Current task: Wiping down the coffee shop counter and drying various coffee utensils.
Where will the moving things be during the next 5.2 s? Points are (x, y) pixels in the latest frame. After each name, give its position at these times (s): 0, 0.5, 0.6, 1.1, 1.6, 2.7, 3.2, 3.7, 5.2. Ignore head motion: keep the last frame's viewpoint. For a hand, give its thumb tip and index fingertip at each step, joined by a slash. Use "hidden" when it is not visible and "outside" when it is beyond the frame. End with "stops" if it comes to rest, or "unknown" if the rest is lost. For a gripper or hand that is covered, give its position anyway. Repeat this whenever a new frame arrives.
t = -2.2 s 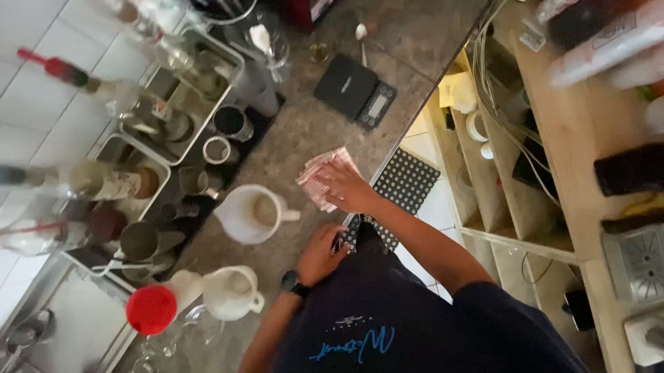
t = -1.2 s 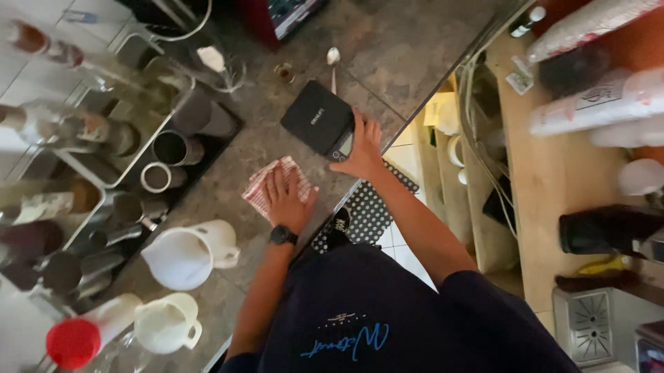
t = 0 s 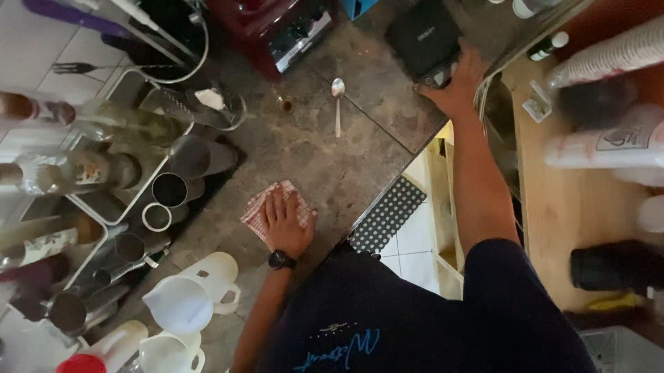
metal spoon: (338, 103) (338, 103) (338, 101) (342, 98) (340, 104) (338, 163) (268, 205) (340, 144) (282, 131)
small shot glass: (285, 104) (285, 104) (285, 104) (285, 104) (285, 104) (285, 104) (285, 104) (285, 104) (255, 153)
left hand: (316, 211)/(293, 192) (317, 209)/(294, 190) (317, 209)/(294, 189) (318, 210)/(295, 191) (317, 211)/(293, 192) (316, 217)/(290, 197) (297, 208)/(309, 209) (317, 150)/(284, 133) (283, 153)/(252, 143)
right hand: (415, 83)/(458, 39) (337, 128)/(346, 128) (346, 128)/(351, 132) (348, 119)/(357, 122) (353, 116)/(353, 124) (357, 162)/(360, 170) (303, 202)/(303, 192) (374, 149)/(376, 143) (311, 129)/(310, 124)

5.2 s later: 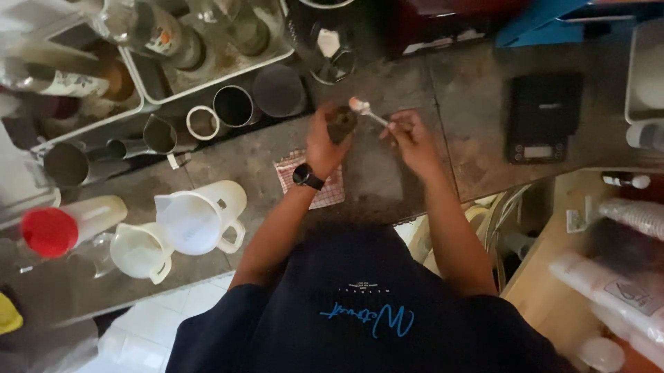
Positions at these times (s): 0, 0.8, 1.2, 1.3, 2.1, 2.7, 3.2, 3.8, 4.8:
red and white checked cloth: (309, 179) (323, 181) (350, 173) (363, 178) (453, 161) (402, 103) (438, 110) (457, 124) (468, 87)
metal spoon: (368, 112) (368, 124) (358, 125) (358, 125) (369, 126) (345, 157) (344, 163) (358, 154) (371, 153)
small shot glass: (341, 121) (360, 136) (360, 136) (360, 136) (369, 129) (342, 153) (340, 162) (358, 154) (371, 152)
left hand: (352, 130)/(332, 103) (332, 188)/(323, 174) (344, 203)/(345, 182) (338, 189)/(339, 166) (370, 135)/(355, 114) (342, 166)/(328, 142) (346, 166)/(322, 139) (359, 156)/(337, 128) (361, 163)/(356, 132)
right hand: (392, 125)/(393, 119) (388, 133)/(389, 130) (346, 207)/(350, 184) (351, 203)/(362, 182) (418, 170)/(451, 150) (366, 115)/(390, 89) (410, 120)/(425, 92) (426, 133)/(444, 110) (438, 87)/(462, 67)

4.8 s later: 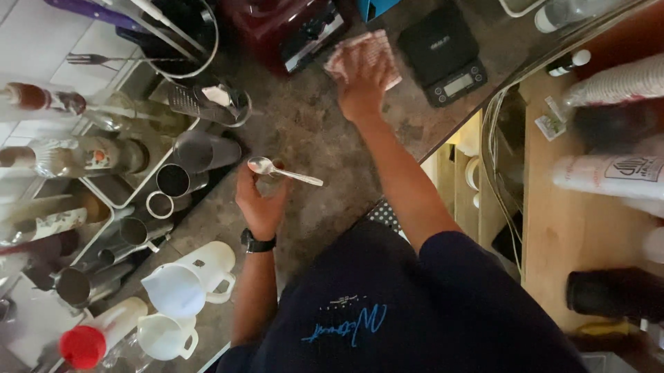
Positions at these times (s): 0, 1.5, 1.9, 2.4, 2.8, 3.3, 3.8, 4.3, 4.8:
red and white checked cloth: (363, 62) (382, 137) (383, 133) (383, 131) (383, 135) (365, 154) (340, 196) (288, 196) (297, 241)
metal spoon: (282, 172) (369, 59) (385, 45) (386, 46) (381, 61) stops
small shot glass: (266, 176) (354, 63) (367, 50) (368, 51) (362, 56) stops
left hand: (288, 181)/(264, 161) (372, 73)/(348, 55) (379, 63)/(364, 42) (381, 60)/(364, 40) (362, 80)/(341, 60) (313, 205)/(298, 195) (287, 239)/(272, 223) (281, 249)/(262, 231) (274, 260)/(266, 246)
right hand: (340, 76)/(349, 49) (360, 160)/(359, 137) (363, 155)/(362, 132) (362, 154)/(362, 131) (362, 158)/(359, 135) (352, 180)/(346, 158) (323, 215)/(311, 200) (274, 230)/(271, 209) (278, 256)/(280, 249)

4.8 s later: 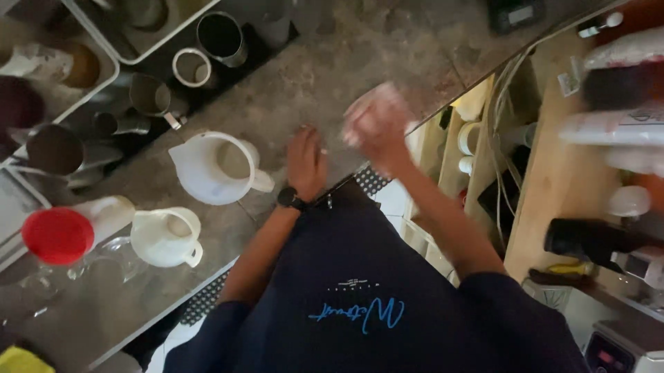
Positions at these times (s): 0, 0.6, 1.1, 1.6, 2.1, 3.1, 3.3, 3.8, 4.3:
red and white checked cloth: (376, 116) (411, 84) (406, 97) (360, 121) (430, 79) (442, 61) (475, 48) (438, 73) (450, 78)
black digital scale: (517, 12) (517, 12) (517, 12) (517, 12) (517, 12) (517, 12) (517, 12) (517, 12) outside
left hand: (325, 146)/(319, 129) (288, 184)/(268, 170) (279, 171)/(276, 160) (268, 157)/(265, 143) (321, 185)/(313, 175) (366, 114)/(355, 84) (367, 114)/(358, 82) (364, 106)/(341, 82) (521, 27)/outside
right hand: (349, 130)/(350, 124) (382, 107)/(388, 80) (380, 116)/(386, 89) (334, 144)/(328, 122) (397, 93)/(422, 60) (417, 81)/(430, 51) (455, 67)/(463, 36) (416, 96)/(423, 72) (428, 96)/(437, 70)

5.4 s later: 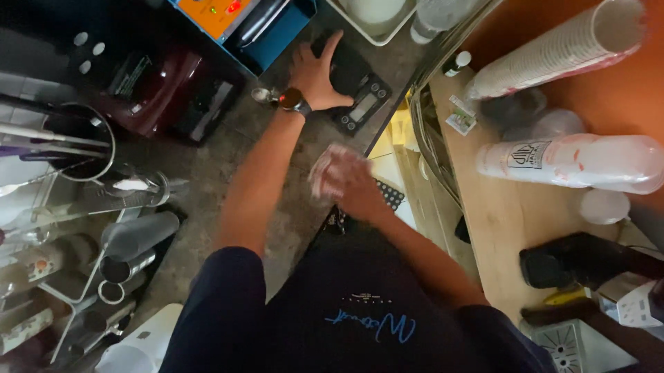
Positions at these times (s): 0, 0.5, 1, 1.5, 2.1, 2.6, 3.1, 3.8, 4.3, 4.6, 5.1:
red and white checked cloth: (338, 172) (344, 141) (347, 59) (352, 88) (364, 111) (331, 174) (337, 163) (325, 181) (296, 181) (243, 210) (240, 186)
black digital scale: (351, 88) (300, 155) (289, 174) (295, 172) (317, 122) (359, 79) (355, 71) (350, 84) stops
left hand: (346, 100)/(341, 33) (311, 174)/(269, 107) (296, 186)/(252, 142) (299, 187)/(258, 141) (321, 134)/(286, 74) (358, 92)/(353, 35) (355, 90)/(347, 32) (347, 191)/(343, 170) (320, 193)/(314, 174) (273, 208)/(249, 194) (272, 186)/(247, 169)
right hand: (330, 194)/(320, 180) (338, 178)/(335, 146) (327, 76)/(329, 50) (331, 106)/(328, 79) (330, 150)/(336, 123) (320, 198)/(311, 178) (327, 188)/(320, 165) (386, 192)/(384, 184) (371, 215)/(370, 209) (353, 220)/(357, 199) (344, 224)/(350, 200)

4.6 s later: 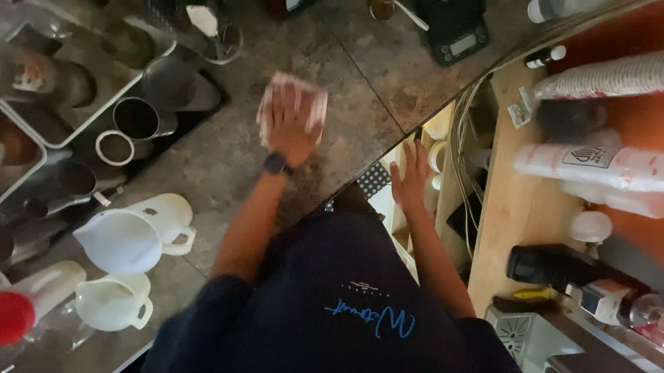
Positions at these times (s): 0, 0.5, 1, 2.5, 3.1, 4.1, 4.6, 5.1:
red and white checked cloth: (293, 107) (292, 84) (328, 86) (420, 99) (434, 100) (408, 119) (432, 108) (415, 99)
left hand: (322, 119)/(310, 90) (324, 100)/(313, 66) (355, 105)/(351, 72) (310, 149)/(301, 123) (309, 143)/(299, 118) (305, 149)/(295, 128) stops
right hand: (392, 162)/(405, 143) (380, 165)/(397, 142) (382, 162)/(397, 139) (393, 112)/(401, 87) (414, 104)/(438, 90) (393, 136)/(399, 115) (403, 111)/(424, 95) (388, 120)/(399, 94)

